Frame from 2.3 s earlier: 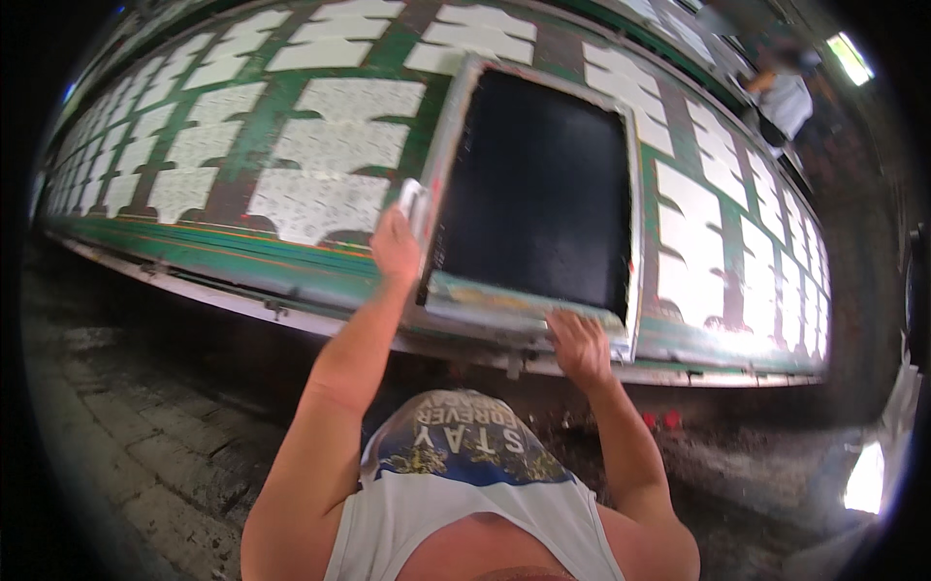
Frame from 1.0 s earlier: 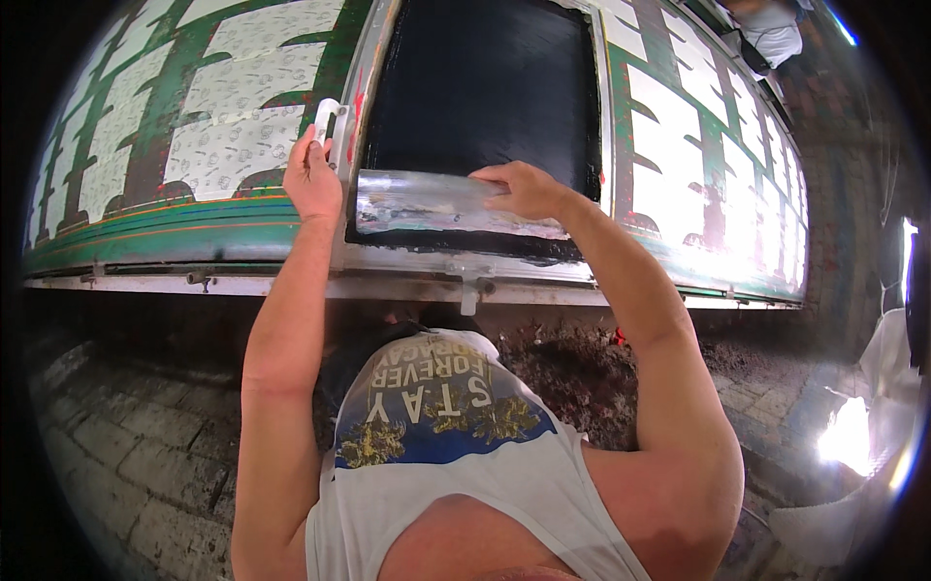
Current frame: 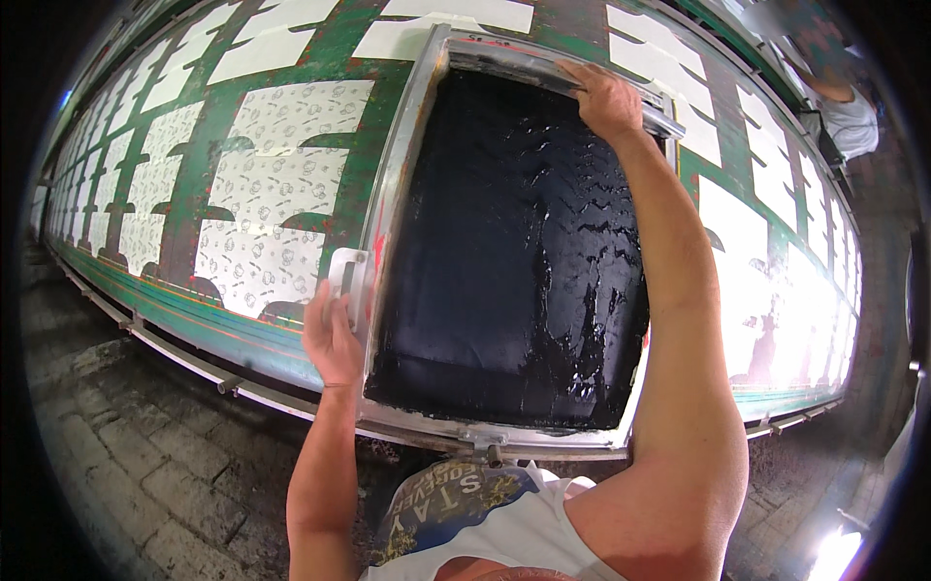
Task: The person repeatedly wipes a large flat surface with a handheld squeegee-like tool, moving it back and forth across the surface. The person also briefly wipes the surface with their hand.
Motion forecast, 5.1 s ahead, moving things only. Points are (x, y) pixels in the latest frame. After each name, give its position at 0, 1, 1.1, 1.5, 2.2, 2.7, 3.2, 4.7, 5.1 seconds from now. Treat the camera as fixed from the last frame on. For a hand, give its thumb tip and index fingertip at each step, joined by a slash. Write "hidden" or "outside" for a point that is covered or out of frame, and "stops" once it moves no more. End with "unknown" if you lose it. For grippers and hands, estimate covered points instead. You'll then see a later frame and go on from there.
metal screen-printing frame with black mesh: (509, 240) (524, 256) (523, 257) (526, 266) (526, 242) (515, 228) (542, 266) (730, 310) (734, 310)
long paint-stained metal squeegee: (564, 80) (550, 214) (545, 245) (517, 368) (497, 398) (489, 402) (494, 414) (685, 418) (688, 418)
left hand: (335, 304)/(329, 283) (342, 288)/(335, 266) (344, 284)/(336, 262) (345, 270)/(341, 249) (337, 259)/(323, 245) (326, 255)/(318, 255) (321, 269)/(326, 279) (593, 322)/(587, 329) (604, 327)/(598, 330)
right hand: (574, 92)/(559, 61) (573, 235)/(550, 212) (568, 271)/(544, 246) (534, 391)/(516, 370) (468, 444)/(489, 410) (626, 403)/(634, 383) (625, 408)/(630, 390) (743, 400)/(743, 390) (749, 403)/(750, 393)

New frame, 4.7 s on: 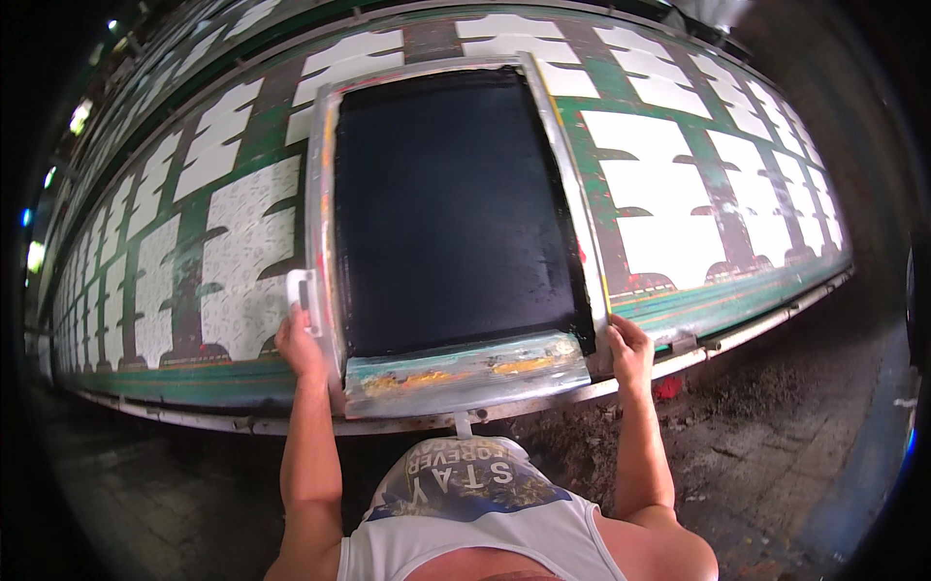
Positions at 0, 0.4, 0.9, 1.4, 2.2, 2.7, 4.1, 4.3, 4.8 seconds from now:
metal screen-printing frame with black mesh: (452, 228) (453, 224) (452, 230) (452, 230) (447, 236) (435, 226) (440, 251) (446, 244) (450, 248)
long paint-stained metal squeegee: (468, 376) (471, 375) (469, 373) (471, 366) (478, 341) (450, 148) (466, 271) (467, 339) (478, 373)
left hand: (292, 305)/(309, 314) (303, 306)/(318, 312) (277, 302)/(278, 292) outside (326, 287)/(325, 285) (316, 304)/(325, 306) (313, 302)/(323, 301) (311, 293)/(323, 290) (316, 286)/(323, 284)
right hand: (608, 329)/(611, 315) (620, 329)/(624, 316) (520, 396)/(500, 374) (515, 387)/(499, 364) (509, 338)/(494, 331) (482, 151)/(460, 143) (485, 260)/(465, 250) (494, 334)/(478, 324) (507, 390)/(476, 359)

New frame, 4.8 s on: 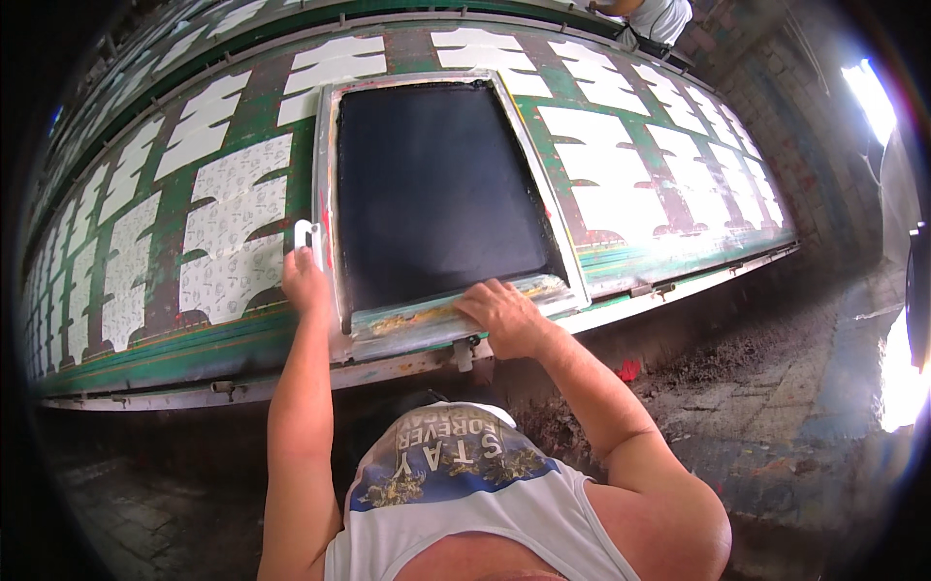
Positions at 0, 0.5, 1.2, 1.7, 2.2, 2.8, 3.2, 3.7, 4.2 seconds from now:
metal screen-printing frame with black mesh: (433, 203) (467, 195) (466, 189) (526, 159) (586, 178) (595, 188) (604, 186) (622, 181) (623, 187)
long paint-stained metal squeegee: (463, 314) (462, 322) (461, 334) (509, 297) (621, 285) (633, 281) (636, 276) (643, 272) (650, 252)
left hand: (302, 247)/(306, 250) (286, 256)/(284, 266) (282, 266)/(282, 276) (310, 223)/(318, 231) (486, 207)/(476, 224) (524, 211)/(524, 226) (518, 218)/(514, 231) (523, 223)/(508, 217) (530, 213)/(515, 209)
right hand: (489, 331)/(460, 301) (575, 287)/(573, 262) (570, 285)/(569, 276) (621, 247)/(615, 249) (685, 254)/(680, 252) (695, 255)/(690, 251) (695, 251)/(696, 237) (667, 292)/(663, 273) (661, 249)/(651, 231)

